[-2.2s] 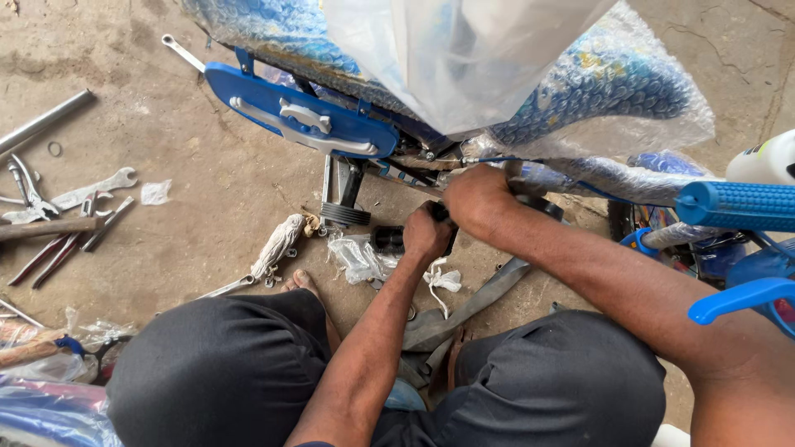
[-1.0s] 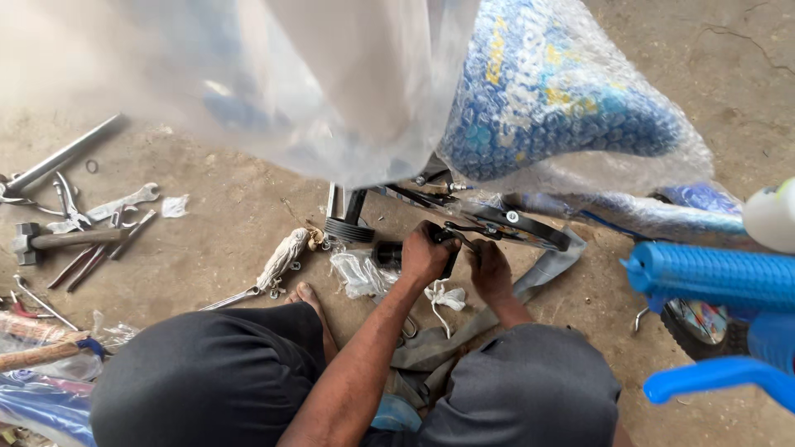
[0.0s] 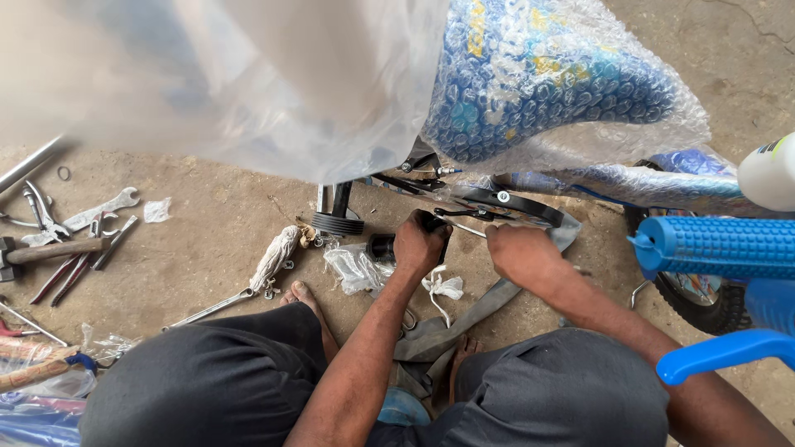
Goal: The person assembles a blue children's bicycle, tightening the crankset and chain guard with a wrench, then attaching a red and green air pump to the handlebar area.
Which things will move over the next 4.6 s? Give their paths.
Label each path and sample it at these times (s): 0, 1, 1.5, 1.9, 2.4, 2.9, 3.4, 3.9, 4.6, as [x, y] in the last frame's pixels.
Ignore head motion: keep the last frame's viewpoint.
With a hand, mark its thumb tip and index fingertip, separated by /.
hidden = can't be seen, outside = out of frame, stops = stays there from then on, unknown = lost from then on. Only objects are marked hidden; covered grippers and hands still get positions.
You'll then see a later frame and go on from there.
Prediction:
long steel wrench: [478, 233] [510, 237] [465, 201] [467, 198] [469, 194] [472, 191] [467, 213] [462, 233] [480, 226]
black bicycle pedal: [436, 230] [445, 226] [456, 220] [458, 247] [446, 223] [441, 224] [437, 225] [431, 221] [425, 218]
left hand: [449, 227]/[431, 222] [457, 224]/[442, 215] [468, 217]/[453, 207] [460, 222]/[447, 219] [455, 221]/[445, 210] [456, 224]/[444, 210] [451, 224]/[433, 208] [445, 219]/[427, 209] [438, 216]/[421, 204]
right hand: [500, 250]/[497, 237] [530, 259]/[540, 254] [496, 203]/[504, 204] [464, 211]/[470, 206] [478, 215]/[485, 218] [447, 218]/[450, 213] [481, 230]/[480, 222] [462, 234]/[467, 228] [516, 237]/[507, 228]

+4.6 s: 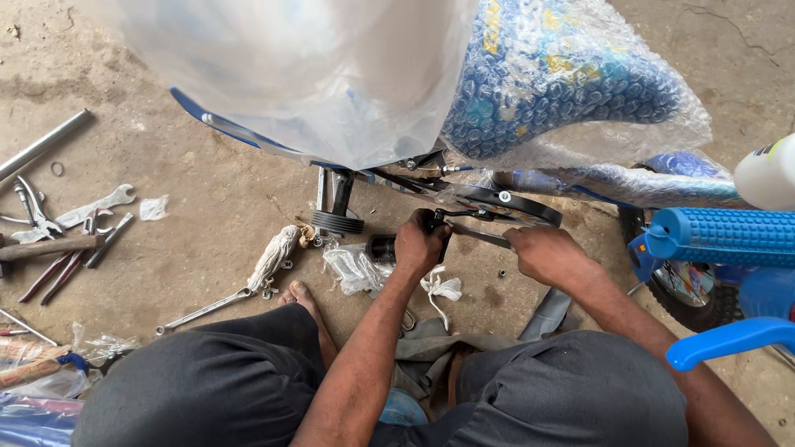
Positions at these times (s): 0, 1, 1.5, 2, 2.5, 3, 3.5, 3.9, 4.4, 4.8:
long steel wrench: [489, 238] [486, 238] [467, 213] [456, 188] [481, 196] [495, 222] [507, 245] [449, 218] [468, 206] [486, 234]
right hand: [524, 251]/[515, 241] [487, 246]/[491, 234] [501, 227]/[494, 213] [428, 217]/[434, 212] [449, 223]/[450, 217] [476, 235]/[476, 236] [536, 261]/[527, 249] [482, 226]/[486, 226] [451, 227]/[453, 223] [501, 254]/[494, 233]

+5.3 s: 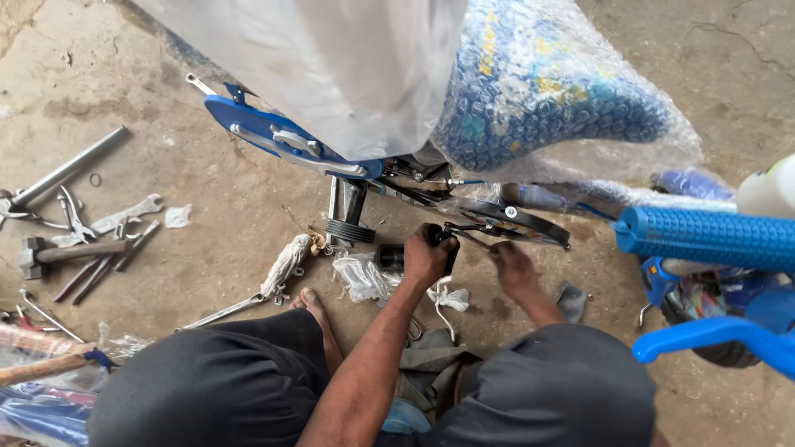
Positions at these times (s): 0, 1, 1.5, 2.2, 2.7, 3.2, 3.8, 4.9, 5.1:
long steel wrench: [479, 243] [480, 240] [501, 247] [582, 264] [557, 244] [505, 232] [472, 235] [476, 238] [466, 234]
black bicycle pedal: [442, 242] [443, 239] [442, 241] [517, 265] [497, 248] [458, 228] [448, 228] [440, 232] [439, 231]
left hand: [454, 240]/[439, 230] [453, 237]/[438, 229] [451, 238]/[435, 230] [530, 250]/[522, 245] [514, 239]/[504, 234] [470, 230]/[451, 223] [461, 231]/[439, 226] [451, 237]/[435, 232] [447, 233]/[430, 231]
right hand: [479, 243]/[484, 236] [502, 252]/[502, 245] [502, 254]/[508, 245] [592, 292]/[598, 279] [593, 266]/[575, 237] [531, 248]/[520, 231] [460, 228]/[467, 222] [492, 252]/[496, 243] [456, 222]/[464, 210]

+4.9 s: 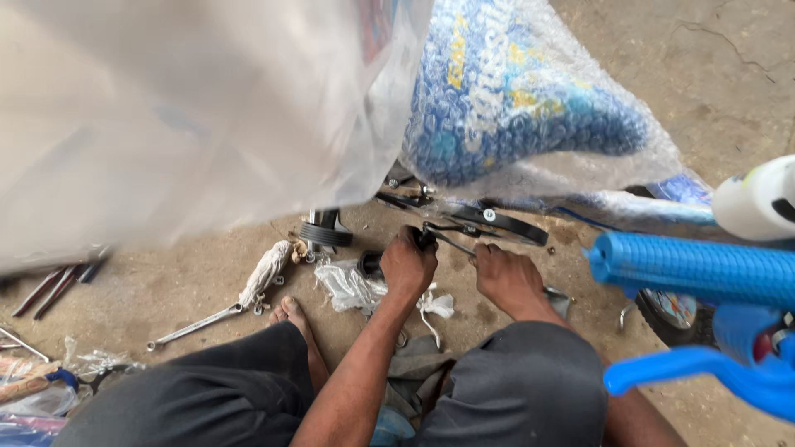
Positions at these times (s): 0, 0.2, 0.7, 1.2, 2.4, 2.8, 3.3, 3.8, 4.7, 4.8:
long steel wrench: [460, 247] [449, 245] [459, 250] [487, 264] [420, 271] [527, 262] [492, 238] [481, 233] [485, 248] [478, 247]
black bicycle pedal: [424, 240] [422, 239] [424, 239] [433, 250] hidden [447, 255] [452, 250] stops
left hand: [434, 244]/[418, 239] [430, 240]/[413, 238] [432, 241]/[416, 236] [445, 249]/[430, 246] [523, 289]/[511, 278] [465, 249]/[452, 243] [467, 250]/[450, 237] [466, 248]/[447, 238] [461, 252]/[441, 243] [460, 251]/[439, 242]
right hand: [475, 262]/[480, 252] [439, 232]/[447, 220] [467, 260]/[468, 250] [520, 281]/[512, 267] [439, 281]/[424, 252] [524, 284]/[529, 268] [516, 253]/[519, 246] [508, 245]/[508, 240] [499, 264]/[497, 248] [480, 251]/[481, 235]

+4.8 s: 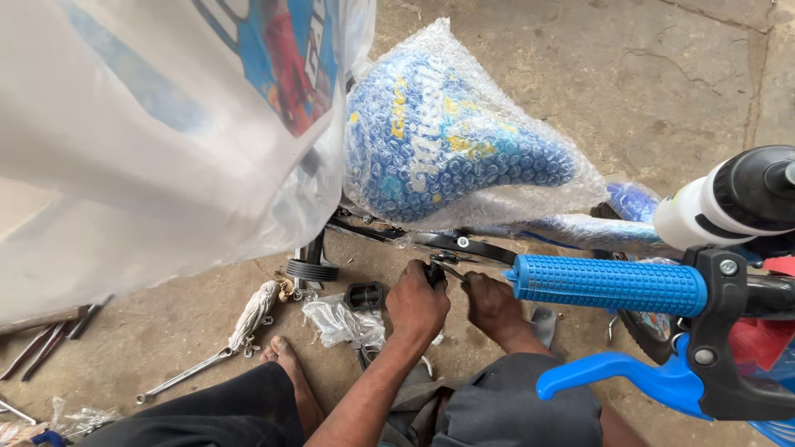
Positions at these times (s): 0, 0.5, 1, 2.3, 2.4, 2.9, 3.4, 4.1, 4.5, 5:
long steel wrench: [457, 274] [439, 268] [418, 266] [443, 273] [442, 273] [442, 282] [454, 241] hidden hidden [515, 260]
black bicycle pedal: [434, 273] [404, 264] [400, 267] [408, 264] [408, 267] [405, 261] [418, 264] [417, 269] stops
left hand: [443, 279]/[421, 272] [416, 270]/[397, 263] [411, 273]/[393, 269] [415, 265]/[400, 263] [416, 268]/[400, 265] [417, 266]/[401, 259] [428, 261]/[419, 249] [432, 258]/[418, 255] [428, 263]/[413, 255] [425, 277]/[412, 270]
right hand: [460, 278]/[460, 263] [459, 283]/[448, 263] [400, 255]/[404, 249] [448, 276]/[450, 263] [448, 277]/[449, 269] [424, 283]/[440, 274] [485, 259]/[482, 250] [425, 255]/[434, 250] [420, 268]/[425, 259] [473, 269]/[477, 264]

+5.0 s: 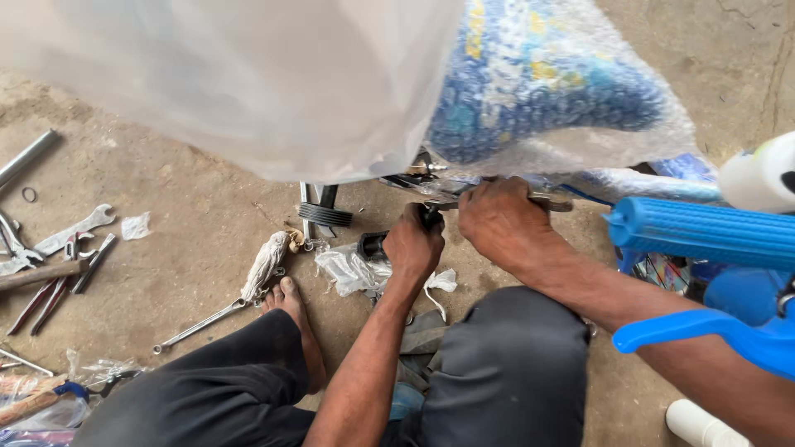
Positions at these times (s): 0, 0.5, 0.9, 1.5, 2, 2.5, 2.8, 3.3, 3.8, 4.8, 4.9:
long steel wrench: [537, 199] [448, 194] [484, 213] [499, 204] [504, 206] [491, 219] [482, 232] [507, 207] [449, 198] [513, 206] [476, 229]
black bicycle pedal: [429, 217] [425, 202] [422, 215] [431, 195] [436, 204] [436, 209] [428, 220] [439, 195] [416, 201] [416, 189] [416, 191]
blue children's bicycle: [491, 169] [485, 144] [487, 171] [487, 149] [494, 159] [495, 163] [491, 173] [470, 141] [477, 150] [469, 136] [468, 137]
left hand: [438, 221]/[424, 215] [434, 206]/[416, 202] [432, 220]/[413, 211] [443, 201]/[423, 189] [448, 208]/[430, 197] [443, 212]/[427, 207] [436, 221]/[419, 210] [448, 202]/[430, 195] [421, 205]/[406, 201] [428, 194]/[408, 181] [422, 192]/[408, 180]
right hand: [492, 210]/[496, 204] [491, 211]/[490, 207] [525, 235]/[522, 226] [543, 221]/[551, 217] [541, 220]/[543, 208] [536, 247]/[527, 229] [546, 261]/[541, 243] [539, 230]/[536, 213] [483, 237]/[483, 235] [543, 242]/[537, 214] [522, 259]/[516, 234]

